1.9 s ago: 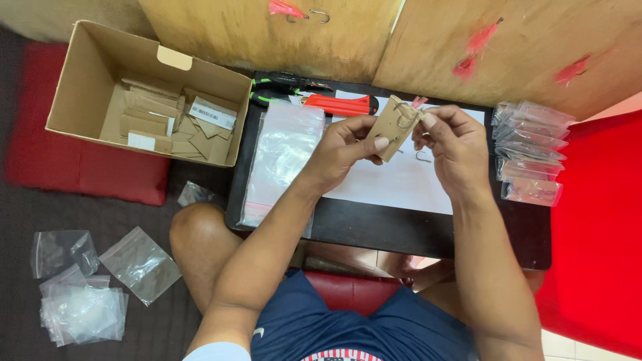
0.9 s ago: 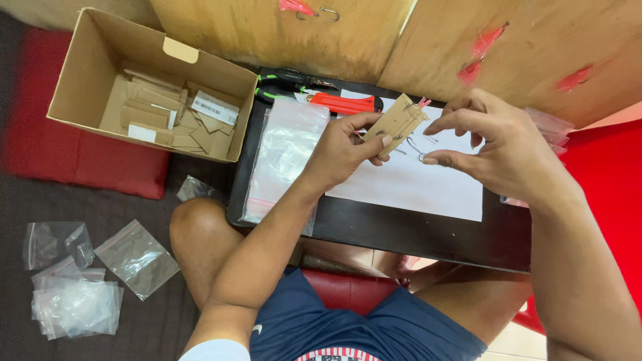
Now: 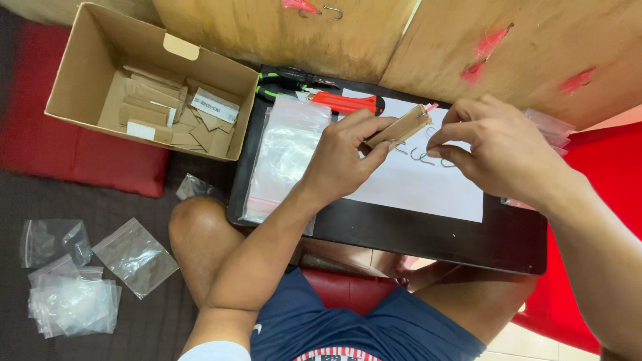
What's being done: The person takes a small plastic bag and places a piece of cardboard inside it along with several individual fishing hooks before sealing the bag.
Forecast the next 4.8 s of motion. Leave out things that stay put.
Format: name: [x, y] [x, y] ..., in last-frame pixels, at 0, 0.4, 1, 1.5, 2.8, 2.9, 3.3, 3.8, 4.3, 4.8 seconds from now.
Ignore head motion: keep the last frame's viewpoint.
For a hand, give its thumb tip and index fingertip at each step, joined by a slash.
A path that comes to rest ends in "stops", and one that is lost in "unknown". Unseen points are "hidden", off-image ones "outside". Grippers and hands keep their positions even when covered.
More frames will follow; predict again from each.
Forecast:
cardboard card with fishing hooks: [400, 128] [408, 137] [414, 149] [411, 144] [404, 129] [404, 133] [394, 127] [403, 122] [403, 126] [383, 175]
left hand: [389, 140]/[400, 125] [401, 149]/[411, 138] [409, 164]/[417, 150] [407, 158]/[415, 139] [407, 145]/[405, 131] [407, 145]/[406, 133] [399, 142]/[398, 132] [407, 143]/[402, 123] [397, 139]/[398, 129] [384, 146]/[386, 135]
right hand: [434, 151]/[428, 151] [443, 120]/[445, 117] [458, 114]/[460, 113] [440, 130]/[436, 126] [416, 137]/[417, 139] [417, 134]/[418, 140] [414, 124]/[409, 135] [417, 120]/[413, 131] [419, 123]/[414, 132] [397, 167]/[394, 163]

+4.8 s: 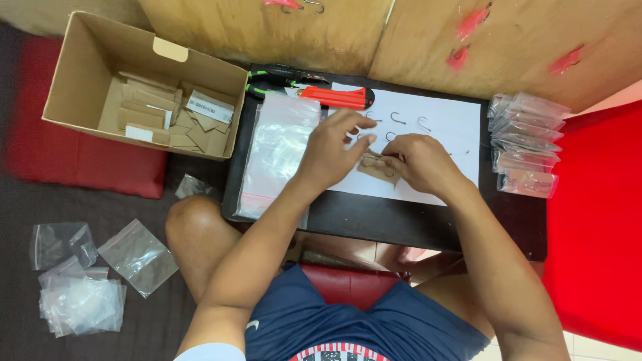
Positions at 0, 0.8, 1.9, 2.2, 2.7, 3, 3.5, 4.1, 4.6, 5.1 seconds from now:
small clear zip bag: [280, 155] [280, 155] [280, 155] [280, 155] [268, 139] [273, 116] [375, 89] [446, 203] [416, 203] [403, 178]
left hand: [372, 138]/[374, 126] [378, 198]/[372, 167] [340, 167]/[315, 128] [337, 165]/[316, 124] [336, 165]/[316, 127] [337, 166]/[315, 128] [326, 125]/[325, 106] [424, 190]/[449, 151] [401, 197]/[402, 195] [370, 171]/[374, 166]
right hand: [388, 158]/[385, 155] [387, 159]/[385, 154] [334, 108]/[333, 97] [294, 102]/[298, 95] [288, 98]/[291, 93] [290, 78]/[295, 76] [422, 68]/[414, 69] [462, 206]/[454, 172] [445, 183]/[438, 165] [439, 181]/[433, 170]

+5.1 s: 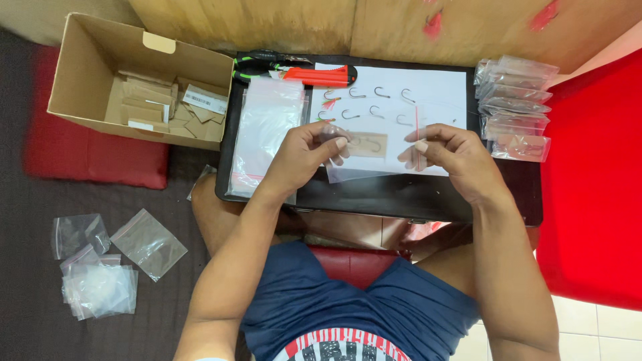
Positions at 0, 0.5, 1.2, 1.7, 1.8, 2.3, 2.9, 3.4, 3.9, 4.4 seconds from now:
small clear zip bag: [373, 143] [372, 143] [392, 116] [388, 131] [382, 135] [395, 142] [387, 158] [390, 180] [388, 146] [390, 148]
left hand: [346, 142]/[351, 137] [337, 133]/[338, 134] [384, 150]/[375, 152] [377, 152]/[379, 153] [375, 153]/[379, 154] [379, 164]/[383, 160] [383, 166]/[382, 170] [386, 177]/[382, 187] [365, 159]/[357, 165] [370, 149]/[353, 125]
right hand: [417, 148]/[412, 139] [410, 142]/[411, 140] [381, 153]/[386, 160] [373, 163]/[386, 169] [373, 170]/[386, 171] [379, 175]/[384, 173] [379, 182]/[390, 179] [388, 178]/[394, 186] [403, 152]/[418, 160] [420, 139]/[419, 130]

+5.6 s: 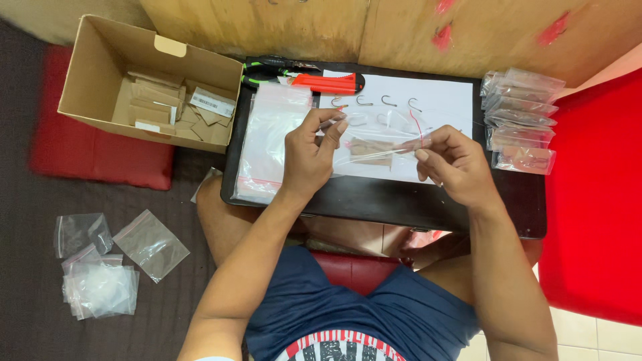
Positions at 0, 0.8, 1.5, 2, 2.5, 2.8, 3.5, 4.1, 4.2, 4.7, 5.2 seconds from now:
small clear zip bag: [379, 138] [383, 151] [387, 146] [387, 151] [381, 141] [381, 141] [380, 146] [382, 149] [384, 150] [379, 152] [387, 145]
left hand: [342, 121]/[343, 117] [346, 130]/[348, 139] [349, 142]/[346, 141] [350, 142]/[349, 152] [348, 139]/[347, 140] [343, 143]/[344, 139] [346, 141]/[342, 151] [340, 139]/[340, 148] [343, 140]/[343, 153] [332, 135]/[334, 152] [351, 136]/[353, 148]
right hand: [419, 153]/[421, 149] [415, 142]/[396, 135] [426, 150]/[401, 124] [417, 166]/[400, 150] [409, 170]/[393, 152] [432, 170]/[419, 149] [417, 156]/[398, 155] [408, 191]/[404, 149] [401, 200]/[398, 150] [415, 162]/[405, 144] [412, 162]/[402, 149]

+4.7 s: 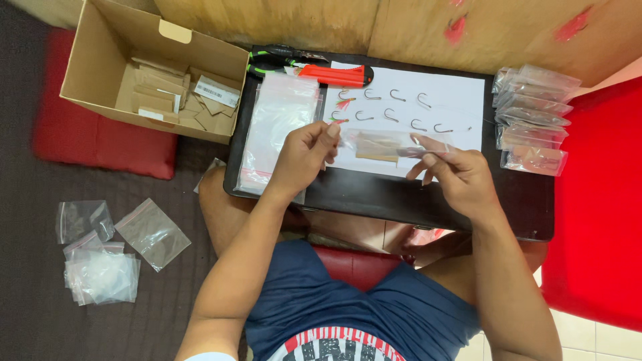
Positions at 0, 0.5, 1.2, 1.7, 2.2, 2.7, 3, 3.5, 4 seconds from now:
small clear zip bag: [386, 146] [395, 140] [398, 142] [396, 140] [386, 138] [385, 139] [403, 144] [393, 150] [389, 157]
left hand: [339, 128]/[340, 145] [358, 129]/[360, 142] [363, 142]/[367, 139] [353, 140]/[355, 120] [334, 108]/[343, 116] [332, 109]/[338, 119] [316, 101]/[340, 112] [353, 136]/[350, 112] [392, 179]/[395, 135]
right hand: [423, 158]/[413, 139] [420, 158]/[410, 145] [428, 147]/[428, 131] [438, 150]/[421, 119] [417, 162]/[401, 126] [426, 162]/[404, 124] [422, 176]/[415, 162] [394, 192]/[394, 178] [401, 158]/[405, 158]

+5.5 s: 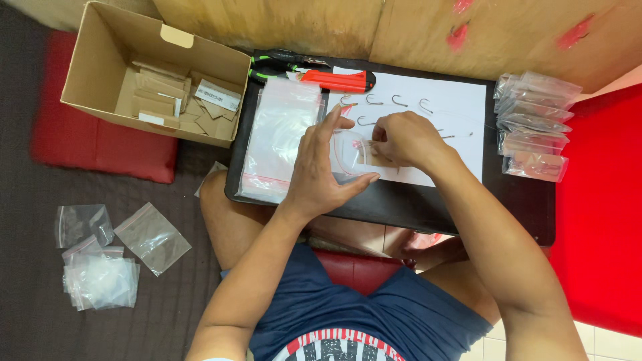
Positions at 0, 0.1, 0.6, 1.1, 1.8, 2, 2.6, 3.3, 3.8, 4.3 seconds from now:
cardboard card with fishing hooks: [379, 156] [379, 157] [380, 160] [426, 111] [401, 116] [401, 116] [394, 122] [395, 141] [388, 145] [386, 140]
small clear zip bag: [349, 153] [348, 154] [341, 151] [364, 142] [384, 138] [387, 138] [386, 134] [377, 154] stops
left hand: [377, 176]/[336, 105] [380, 177]/[339, 104] [370, 171]/[323, 100] [393, 155]/[354, 101] [410, 140]/[377, 91] [411, 142]/[381, 93] [411, 145]/[384, 80] [377, 116]/[371, 112] [382, 116]/[375, 108] [383, 118]/[378, 105]
right hand: [383, 148]/[381, 140] [384, 149]/[380, 143] [384, 152]/[380, 147] [436, 104]/[446, 100] [410, 112]/[418, 114] [408, 112]/[415, 113] [402, 115]/[409, 115] [404, 132]/[416, 132] [390, 143]/[399, 138] [389, 142]/[395, 136]

